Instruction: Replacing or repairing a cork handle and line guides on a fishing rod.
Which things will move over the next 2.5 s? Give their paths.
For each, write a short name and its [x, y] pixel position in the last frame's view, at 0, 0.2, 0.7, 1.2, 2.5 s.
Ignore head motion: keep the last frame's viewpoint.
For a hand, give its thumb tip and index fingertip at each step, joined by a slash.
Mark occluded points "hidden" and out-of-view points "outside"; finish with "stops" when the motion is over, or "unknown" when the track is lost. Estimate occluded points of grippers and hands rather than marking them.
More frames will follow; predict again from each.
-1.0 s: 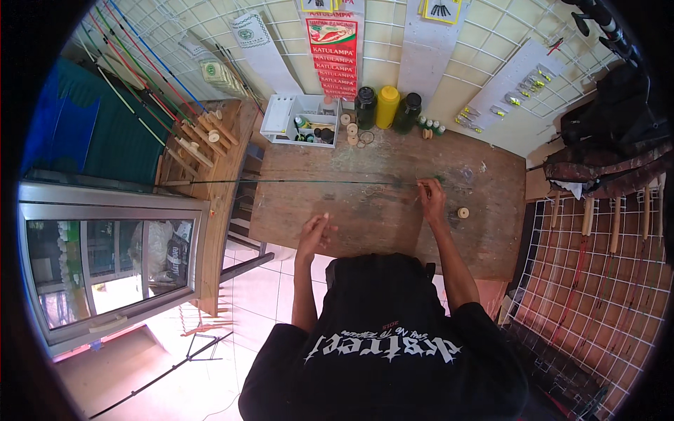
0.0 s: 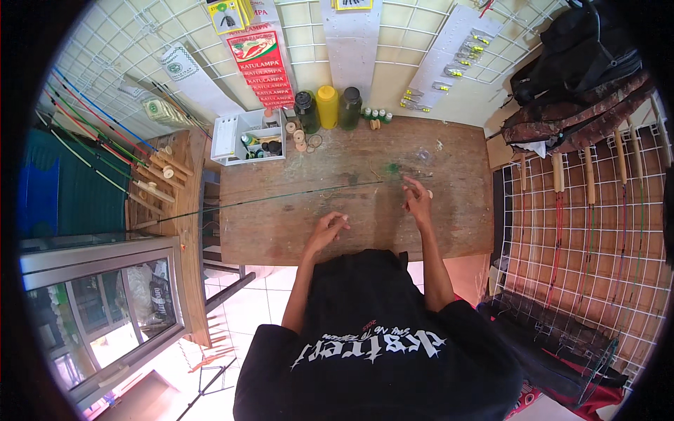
left hand: [346, 217]/[348, 219] [349, 216]/[350, 218] [364, 224]/[363, 225] [355, 221]/[356, 222] [331, 170]/[332, 170]
right hand: [407, 188]/[407, 179] [404, 190]/[404, 181] [415, 191]/[417, 186] [404, 192]/[407, 190] [390, 203]/[391, 200]

